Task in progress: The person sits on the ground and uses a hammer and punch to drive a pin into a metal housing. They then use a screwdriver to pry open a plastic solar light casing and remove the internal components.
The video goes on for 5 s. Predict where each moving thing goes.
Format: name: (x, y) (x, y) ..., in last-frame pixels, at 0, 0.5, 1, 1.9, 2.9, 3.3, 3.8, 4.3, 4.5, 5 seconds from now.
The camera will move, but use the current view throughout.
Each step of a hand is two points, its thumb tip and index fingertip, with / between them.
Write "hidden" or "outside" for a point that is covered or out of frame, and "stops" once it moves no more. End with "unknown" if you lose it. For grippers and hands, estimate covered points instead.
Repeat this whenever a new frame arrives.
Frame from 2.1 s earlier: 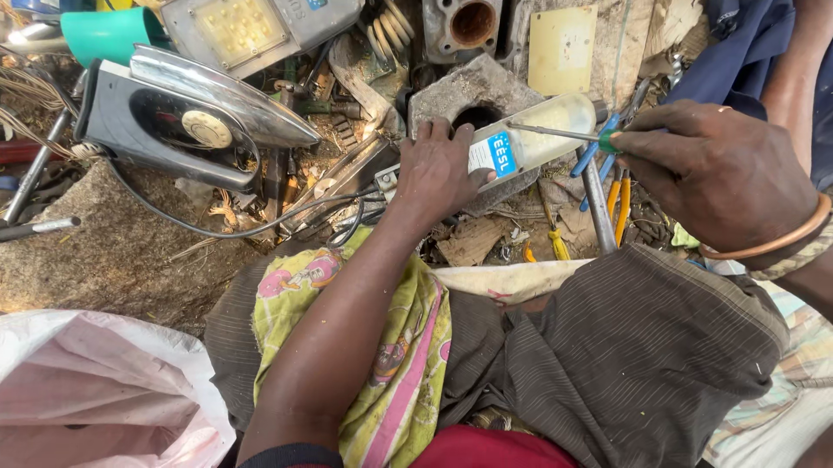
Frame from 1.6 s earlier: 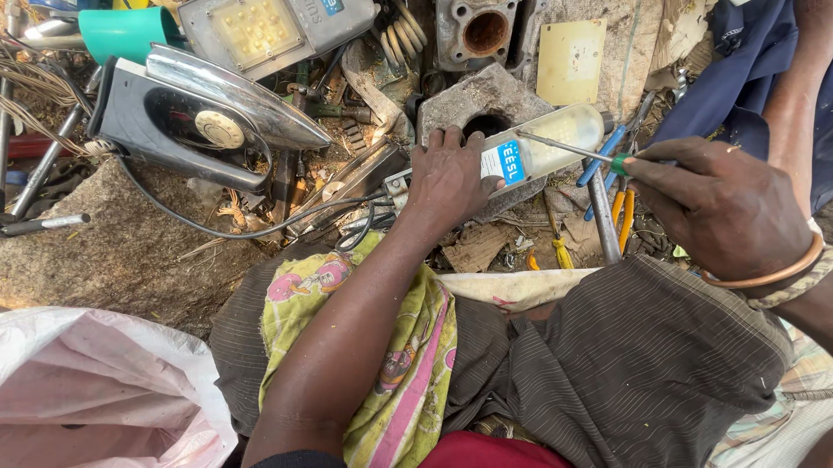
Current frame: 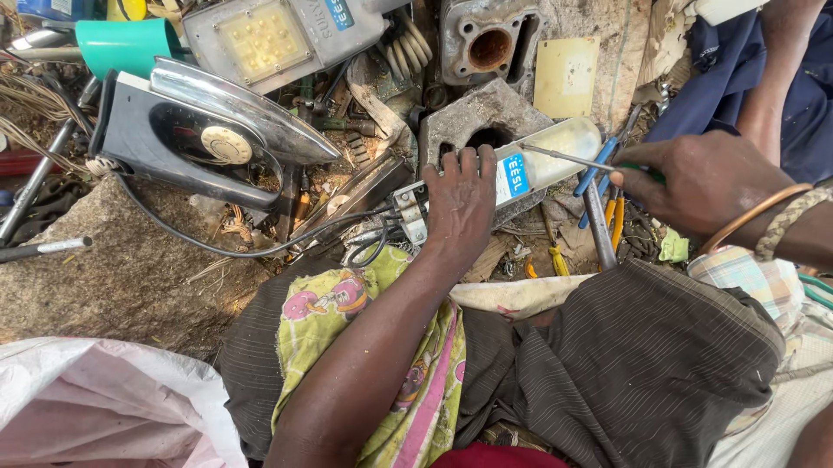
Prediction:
long grey lamp casing with blue label and black cable: (497, 181) (498, 180) (502, 182) (483, 164) (479, 158) (472, 137) (469, 120) (478, 120) stops
green-handled screwdriver: (604, 166) (595, 159) (596, 148) (623, 286) (594, 223) (594, 186) (595, 185) (542, 205) (527, 212) (537, 204)
left hand: (477, 201)/(480, 145) (478, 201)/(481, 146) (478, 199)/(486, 145) (441, 206)/(468, 128) (450, 181)/(370, 159) (433, 98)/(399, 56) (431, 58)/(395, 30) (452, 66)/(426, 31) (454, 64)/(428, 33) (462, 72)/(434, 32)
right hand: (617, 180)/(625, 164) (606, 163)/(613, 157) (655, 182)/(618, 143) (633, 327)/(632, 292) (608, 251)/(600, 229) (610, 207)/(603, 188) (607, 209)/(607, 192) (552, 228)/(543, 218) (536, 233)/(530, 213) (555, 229)/(535, 216)

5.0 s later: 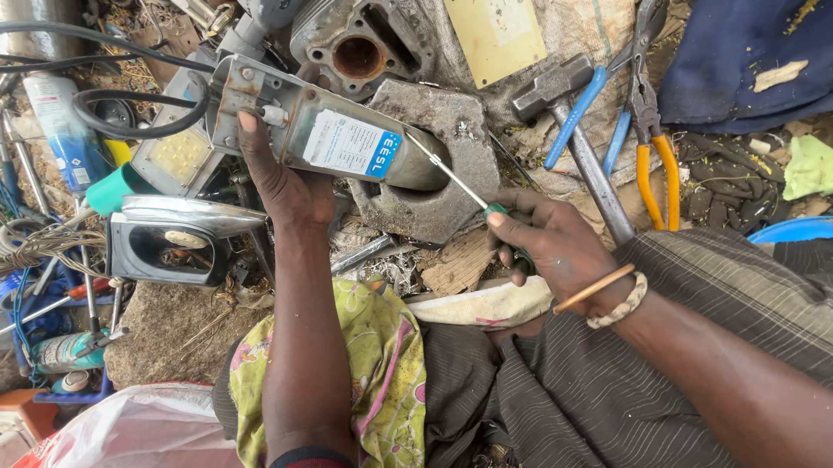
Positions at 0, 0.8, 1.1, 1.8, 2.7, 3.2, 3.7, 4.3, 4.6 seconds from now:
green-handled screwdriver: (474, 196) (461, 184) (479, 190) (477, 184) (479, 195) (482, 187) (470, 207) (477, 194) (467, 195)
left hand: (248, 128)/(264, 72) (261, 130)/(283, 102) (264, 128)/(269, 83) (273, 127)/(283, 92) (452, 201)/(470, 167) (448, 190)/(470, 165) (442, 176)/(443, 151) (421, 164)/(433, 179) (446, 158)/(460, 166)
right hand: (494, 225)/(485, 208) (482, 227)/(482, 192) (491, 205)/(486, 184) (490, 211)/(498, 195) (497, 219)/(504, 183) (521, 213)/(532, 199) (495, 230)/(514, 205) (504, 223)/(514, 197) (476, 254)/(492, 212)

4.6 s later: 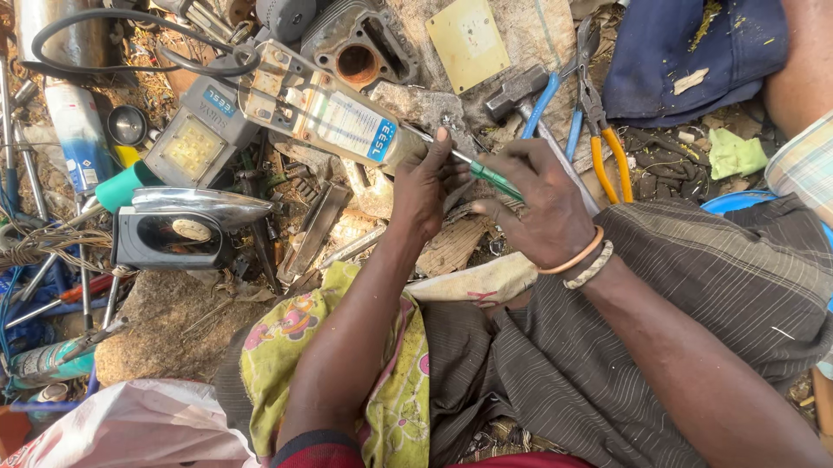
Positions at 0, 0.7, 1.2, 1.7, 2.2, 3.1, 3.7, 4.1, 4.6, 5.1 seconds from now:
long grey lamp casing with blue label and black cable: (350, 125) (350, 125) (368, 119) (383, 111) (397, 115) stops
green-handled screwdriver: (465, 160) (490, 191) (502, 193) (505, 186) (506, 179) (512, 179) (468, 198) stops
left hand: (442, 136)/(453, 148) (469, 160)/(477, 158) (479, 160)/(488, 156) (489, 152)/(498, 153) (491, 150)/(500, 148) (491, 142)/(505, 137) (438, 165)/(449, 170) stops
right hand: (479, 194)/(489, 160) (444, 131)/(446, 116) (413, 116)/(417, 111) (420, 115)/(425, 106) (437, 93)/(438, 79) (513, 224)/(538, 170) (483, 220)/(489, 201) (488, 217)/(488, 205) (488, 216)/(486, 206) (491, 207)/(488, 208)

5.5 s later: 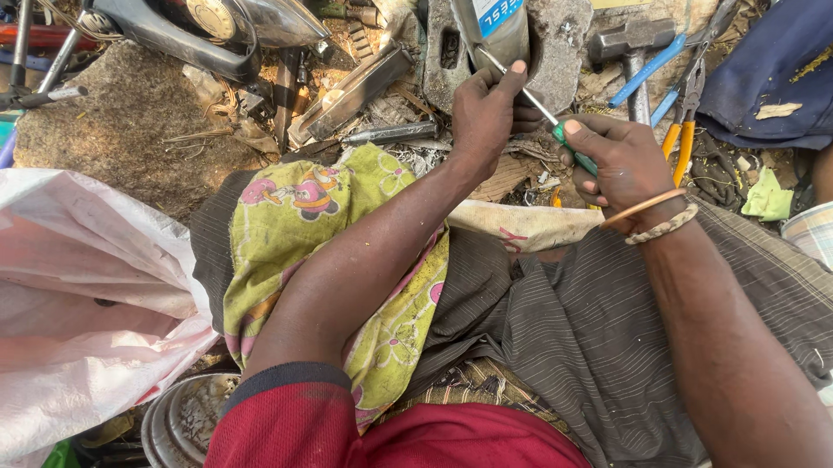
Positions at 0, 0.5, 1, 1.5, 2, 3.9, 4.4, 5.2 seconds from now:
long grey lamp casing with blue label and black cable: (493, 10) outside (490, 5) outside (488, 8) (493, 15) stops
left hand: (515, 69)/(521, 82) outside outside outside outside unknown
right hand: (574, 127)/(560, 128) (564, 118)/(549, 125) (538, 145)/(542, 117) (554, 121)/(549, 137) (544, 144)/(555, 117) unknown

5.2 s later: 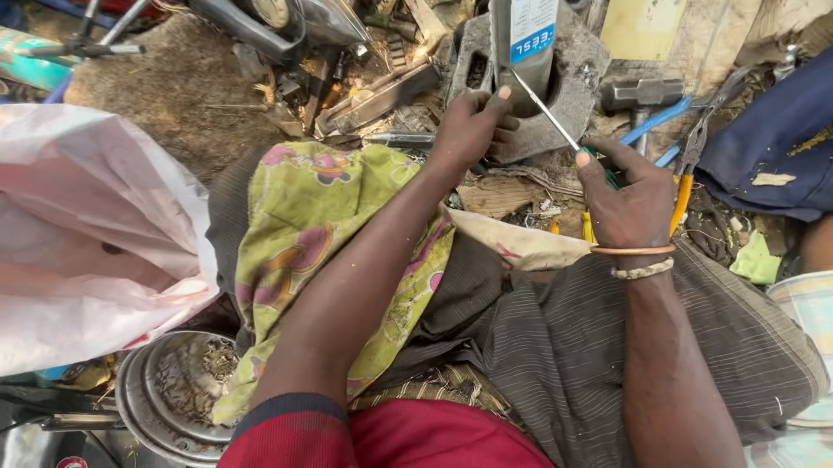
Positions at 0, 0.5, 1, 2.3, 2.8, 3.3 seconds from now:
long grey lamp casing with blue label and black cable: (528, 22) (528, 22) (528, 22) (533, 26) (507, 78) (512, 60)
green-handled screwdriver: (570, 140) (559, 146) (558, 148) (552, 162) (537, 155) (544, 152)
left hand: (510, 94)/(512, 115) (524, 90)/(525, 98) (521, 86)/(523, 97) outside (475, 36)/(462, 45) (527, 108)/(527, 119)
right hand: (581, 159)/(590, 143) (568, 161)/(575, 147) (565, 161)/(566, 152) (569, 162)/(553, 171) (552, 163)/(544, 163) (554, 164)/(550, 157)

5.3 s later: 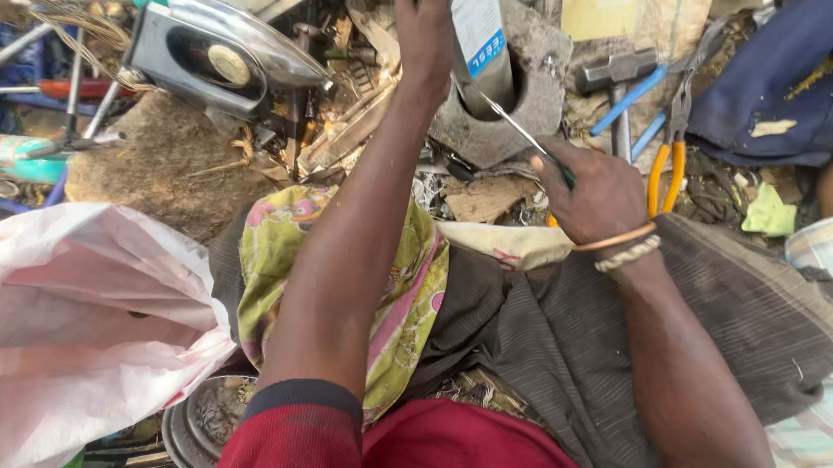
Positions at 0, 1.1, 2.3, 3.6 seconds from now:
green-handled screwdriver: (536, 146) (557, 75) (595, 22) (589, 25)
left hand: outside (483, 11)/outside (491, 33)/(477, 11) (554, 7)/(569, 29)
right hand: (541, 164)/(548, 143) (555, 107)/(580, 78) (619, 63)/(626, 37) (601, 58)/(620, 15)

